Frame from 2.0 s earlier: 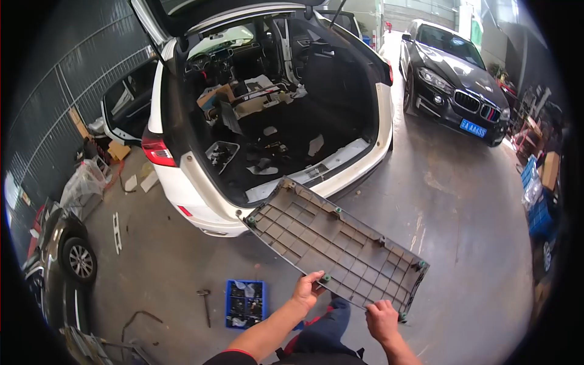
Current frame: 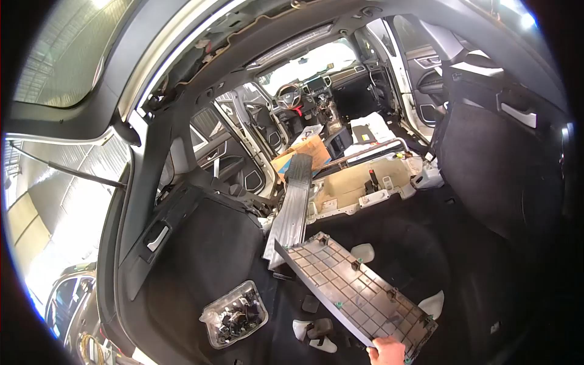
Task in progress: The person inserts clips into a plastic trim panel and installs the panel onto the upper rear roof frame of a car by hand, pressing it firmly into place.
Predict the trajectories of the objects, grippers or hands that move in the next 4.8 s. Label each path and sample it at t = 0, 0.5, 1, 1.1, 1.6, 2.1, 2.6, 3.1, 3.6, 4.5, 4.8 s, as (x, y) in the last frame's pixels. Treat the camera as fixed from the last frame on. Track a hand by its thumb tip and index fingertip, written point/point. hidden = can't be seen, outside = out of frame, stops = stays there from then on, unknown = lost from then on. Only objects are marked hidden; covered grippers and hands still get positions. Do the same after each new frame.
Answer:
ribbed plastic trim panel with green clips: hidden hidden (377, 290) (377, 288) (412, 229) (464, 242) stops

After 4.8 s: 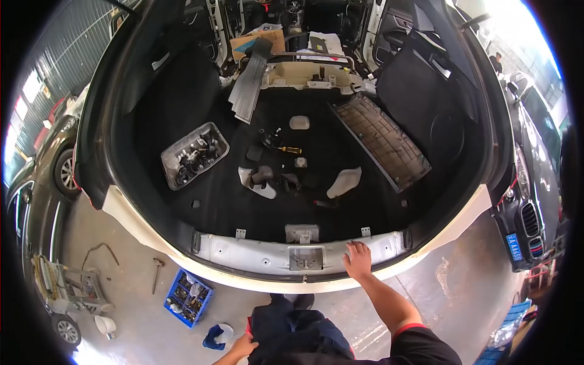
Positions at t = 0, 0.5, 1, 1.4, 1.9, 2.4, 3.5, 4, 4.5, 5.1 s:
left hand: (259, 344)/(251, 337) (214, 342)/(213, 331) (206, 243)/(206, 235) (247, 100)/(248, 99) (223, 91)/(225, 89) (232, 73)/(230, 70) (232, 75)/(231, 75) (252, 38)/(252, 38) outside (241, 17)/(243, 15)
right hand: (345, 256)/(348, 245) (341, 268)/(344, 250) (346, 261)/(347, 248) (336, 232)/(341, 225) (363, 205)/(363, 209) (310, 82)/(309, 82) (289, 56)/(287, 55) (320, 16)/(320, 11) outside outside

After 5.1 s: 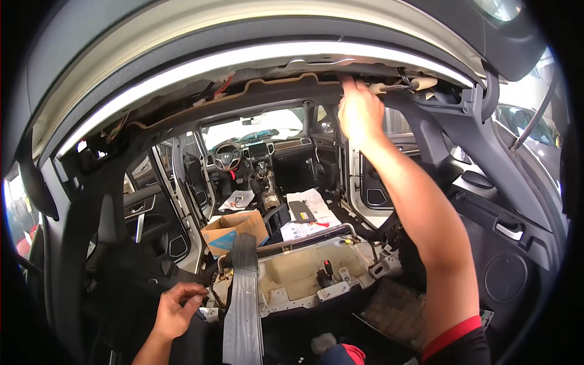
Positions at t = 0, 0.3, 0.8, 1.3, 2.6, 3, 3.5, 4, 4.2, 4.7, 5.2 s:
ribbed plastic trim panel with green clips: (406, 315) (406, 315) (406, 315) (406, 315) (406, 315) (406, 315) (406, 315) (406, 315) (406, 315) (417, 327) (415, 326)
slim silver pry tool: (341, 87) (334, 85) (322, 83) (267, 316) outside outside outside hidden hidden hidden hidden
left hand: (199, 298)/(201, 291) (210, 313)/(212, 306) (210, 340)/(211, 333) (238, 345)/(242, 337) outside outside outside (361, 333)/(365, 334) (371, 335)/(369, 337) (383, 331)/(387, 333) (383, 332)/(387, 333)
right hand: (347, 97)/(344, 80) (341, 80)/(339, 69) (331, 79)/(335, 74) (304, 315)/(304, 310) outside outside (378, 354)/(377, 349) (367, 335)/(367, 330) (387, 294)/(387, 290) (389, 284)/(389, 281) (389, 284)/(389, 281)

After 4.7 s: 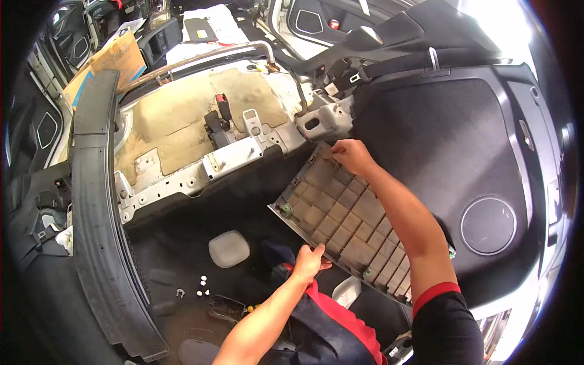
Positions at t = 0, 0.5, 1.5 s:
ribbed plastic trim panel with green clips: (360, 226) (357, 223) (342, 213)

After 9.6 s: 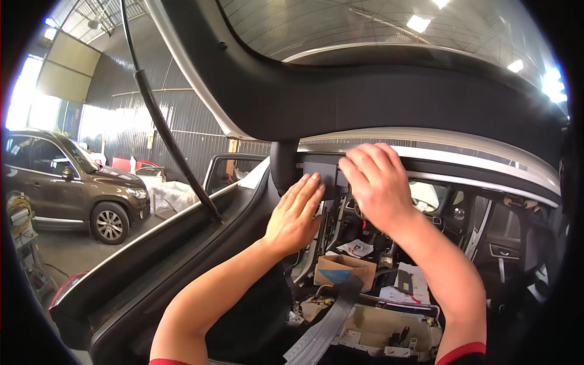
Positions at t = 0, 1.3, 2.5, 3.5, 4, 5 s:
left hand: (316, 220)/(321, 187) (311, 196)/(317, 175) (328, 166)/(329, 145) (347, 164)/(332, 143) (365, 157)/(349, 133) unknown
right hand: (352, 182)/(349, 165) (336, 167)/(335, 159) (512, 269)/(517, 256) (561, 202)/(560, 195) (437, 361)/(435, 360) unknown

